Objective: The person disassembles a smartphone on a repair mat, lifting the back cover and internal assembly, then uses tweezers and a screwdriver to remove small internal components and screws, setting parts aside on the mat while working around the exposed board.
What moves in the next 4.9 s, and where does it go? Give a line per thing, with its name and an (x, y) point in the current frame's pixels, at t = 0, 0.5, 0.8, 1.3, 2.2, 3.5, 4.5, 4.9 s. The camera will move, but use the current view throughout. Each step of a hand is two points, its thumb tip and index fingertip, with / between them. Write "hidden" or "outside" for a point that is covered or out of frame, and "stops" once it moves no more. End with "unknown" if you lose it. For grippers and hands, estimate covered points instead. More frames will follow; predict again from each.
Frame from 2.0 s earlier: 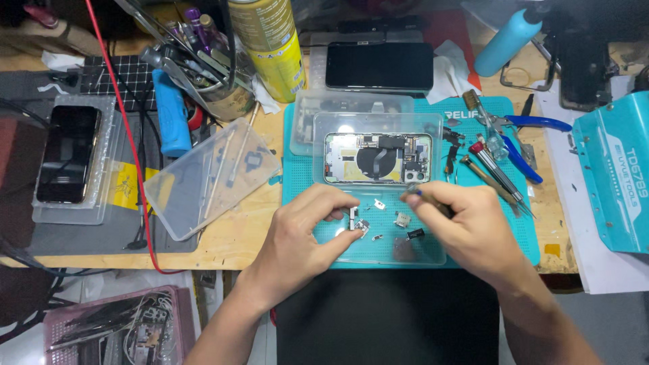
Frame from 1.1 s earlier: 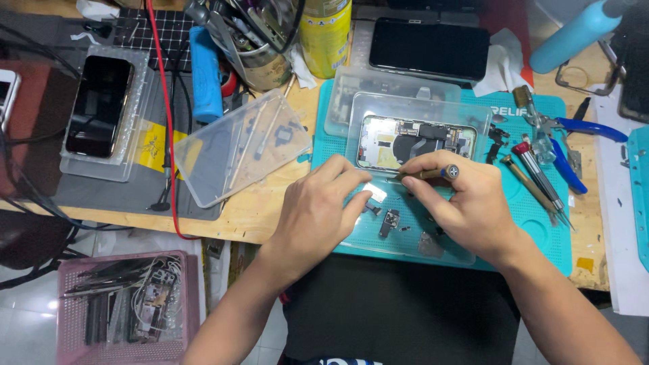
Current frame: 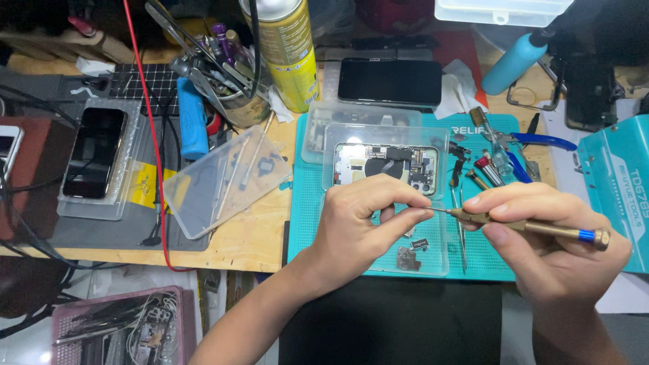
gold screwdriver with blue band: (527, 225) (522, 226) (508, 204) (471, 152) (441, 144) (455, 142) (459, 146) (486, 146)
left hand: (426, 216)/(425, 205) (422, 209)/(418, 201) (417, 209)/(412, 167) (405, 204)/(415, 138) (405, 201)/(417, 142) (405, 205)/(420, 161) (407, 203)/(421, 159) (397, 201)/(403, 151)
right hand: (488, 221)/(502, 210) (481, 218)/(492, 207) (472, 197)/(483, 186) (447, 151)/(479, 119) (437, 149)/(441, 112) (438, 151)/(447, 111) (448, 149)/(457, 101) (472, 154)/(481, 130)

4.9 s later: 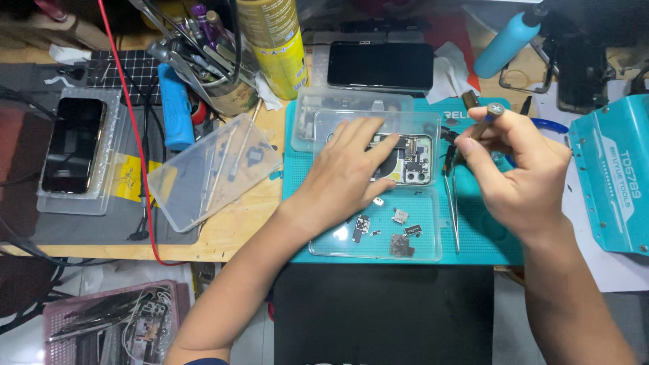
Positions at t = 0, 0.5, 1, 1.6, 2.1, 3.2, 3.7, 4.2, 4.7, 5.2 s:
gold screwdriver with blue band: (479, 130) (454, 150) (429, 175) (402, 189) (393, 191) (382, 198) (396, 206) (500, 174) (534, 177) (540, 115)
black flex cable assembly: (450, 148) (450, 148) (450, 148) (450, 148) (450, 148) (450, 148) (450, 148) (450, 148) (463, 129) (482, 102)
small dark metal bracket: (361, 228) (361, 228) (361, 230) (370, 199) (360, 211) (360, 204) (360, 221) stops
left hand: (389, 188)/(395, 137) (358, 170)/(356, 136) (354, 250)/(373, 214) (368, 222)/(375, 179) (359, 227)/(365, 192) (361, 220)/(352, 186) (332, 210)/(336, 197) (433, 169)/(438, 159) (457, 127)/(454, 126) (481, 111)/(476, 99)
right hand: (464, 138)/(473, 113) (442, 149)/(441, 129) (414, 184)/(411, 165) (371, 212)/(391, 200) (371, 207)/(382, 203) (367, 205)/(382, 214) (383, 215)/(391, 212) (486, 176)/(481, 172) (509, 171)/(505, 165) (485, 121)/(494, 105)

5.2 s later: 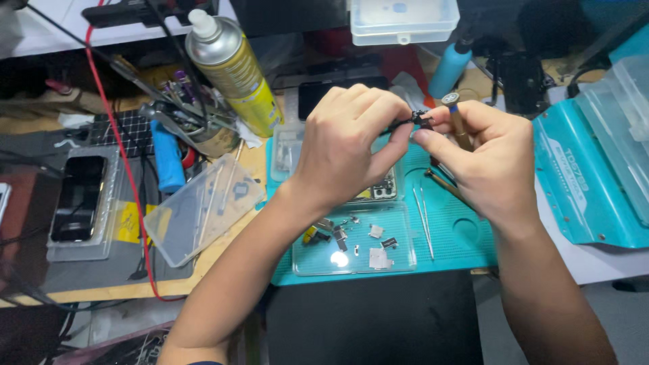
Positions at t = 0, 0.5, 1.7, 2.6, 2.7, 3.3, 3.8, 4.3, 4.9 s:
opened smartphone chassis: (365, 189) (349, 178) (285, 169) (298, 206) (298, 206) (304, 187) (347, 201) (368, 221) (368, 226)
gold screwdriver with blue band: (457, 126) (362, 159) (347, 186) (357, 166) stops
black flex cable assembly: (414, 121) (350, 170) (359, 226) (357, 233) (357, 234) (382, 201) (390, 164) (367, 171) (359, 179)
left hand: (409, 128)/(401, 119) (311, 174)/(296, 163) (231, 124)/(237, 117) (279, 151)/(285, 152) (278, 153)/(285, 154) (261, 139)/(285, 138) (328, 164)/(337, 141) (345, 184)/(361, 156) (348, 195)/(360, 161)
right hand: (423, 135)/(428, 121) (363, 165)/(368, 158) (365, 185)/(366, 175) (368, 224)/(352, 220) (366, 227)/(351, 222) (384, 207)/(382, 198) (403, 181)/(402, 139) (386, 185)/(389, 148) (373, 186)/(387, 175)

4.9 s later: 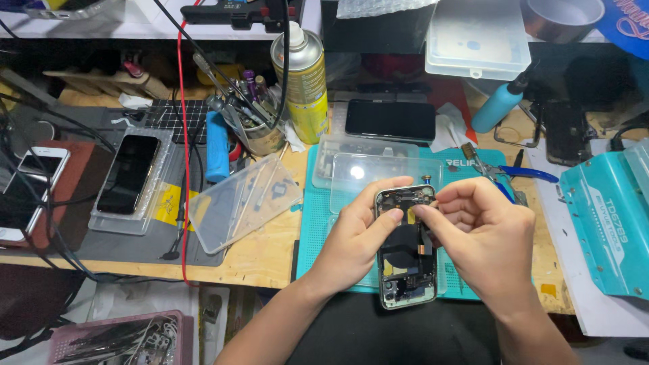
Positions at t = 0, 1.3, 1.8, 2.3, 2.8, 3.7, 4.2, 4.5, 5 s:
opened smartphone chassis: (407, 246) (396, 253) (390, 248) (387, 250) (389, 252) (393, 244) (394, 251) (389, 253) (388, 259)
black flex cable assembly: (408, 200) (399, 203) (398, 200) (395, 203) (395, 204) (394, 197) (391, 206) stops
left hand: (398, 213)/(411, 183) (394, 214)/(401, 182) (387, 216)/(392, 180) (383, 212)/(391, 178) (389, 217)/(397, 182) (389, 211)/(393, 174) (391, 216)/(398, 182) (386, 214)/(396, 184) (382, 221)/(397, 182)
right hand: (422, 209)/(437, 200) (408, 213)/(425, 217) (407, 211)/(421, 208) (405, 213)/(409, 204) (406, 216)/(411, 210) (404, 204)/(404, 190) (406, 218)/(403, 203) (402, 216)/(403, 202) (402, 215)/(406, 210)

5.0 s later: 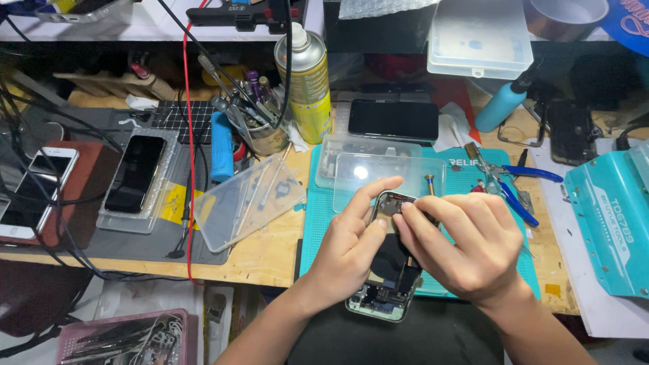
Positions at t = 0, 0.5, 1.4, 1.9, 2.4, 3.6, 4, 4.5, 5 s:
opened smartphone chassis: (390, 258) (389, 257) (387, 257) (381, 214) (330, 196) (377, 183) (384, 186) (395, 191) (397, 193)
black flex cable assembly: (396, 206) (393, 206) (400, 209) (412, 171) (391, 196) (388, 251) (391, 254) (395, 261) (397, 258)
left hand: (385, 220)/(399, 181) (382, 216)/(395, 184) (377, 215)/(390, 183) (343, 184)/(372, 159) (352, 224)/(329, 134) (311, 142)/(420, 159) (321, 141)/(432, 162) (335, 147)/(441, 171) (342, 152)/(440, 167)
right hand: (404, 214)/(408, 209) (402, 211)/(408, 208) (410, 216)/(434, 196) (426, 194)/(412, 172) (382, 227)/(366, 221) (419, 259)/(434, 235) (425, 266)/(434, 250) (430, 264)/(435, 237) (425, 268)/(428, 239)

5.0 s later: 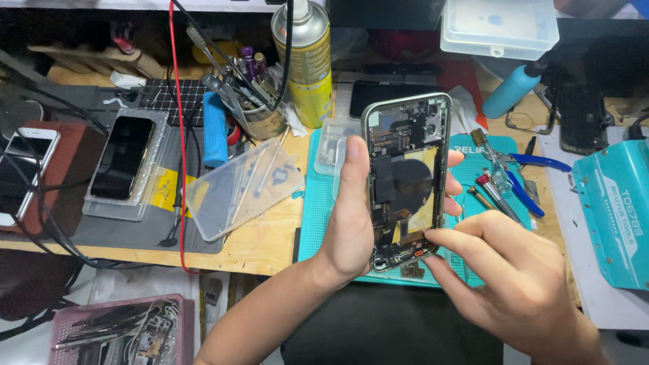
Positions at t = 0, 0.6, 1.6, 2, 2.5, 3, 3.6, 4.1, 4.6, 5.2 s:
opened smartphone chassis: (406, 182) (408, 184) (345, 156) (422, 177) (450, 172) (432, 174) (423, 171) (422, 172) (410, 168) (407, 167)
black flex cable assembly: (404, 251) (406, 252) (363, 215) (420, 236) (445, 231) (427, 243) (420, 244) (414, 241) (409, 234) (407, 236)
left hand: (348, 137)/(453, 155) (352, 141)/(448, 155) (288, 120)/(385, 125) (381, 128)/(464, 156) (410, 117)/(497, 151) (377, 121)/(478, 154) (368, 118)/(473, 146) (370, 119)/(464, 152) (356, 119)/(454, 142) (352, 118)/(452, 140)
right hand: (432, 262)/(437, 231) (438, 235)/(443, 212) (457, 205)/(458, 212) (503, 218)/(521, 231) (530, 213)/(523, 183) (472, 254)/(453, 223) (444, 264)/(438, 230) (426, 261)/(429, 241) (423, 252)/(423, 234) (420, 251)/(429, 233)

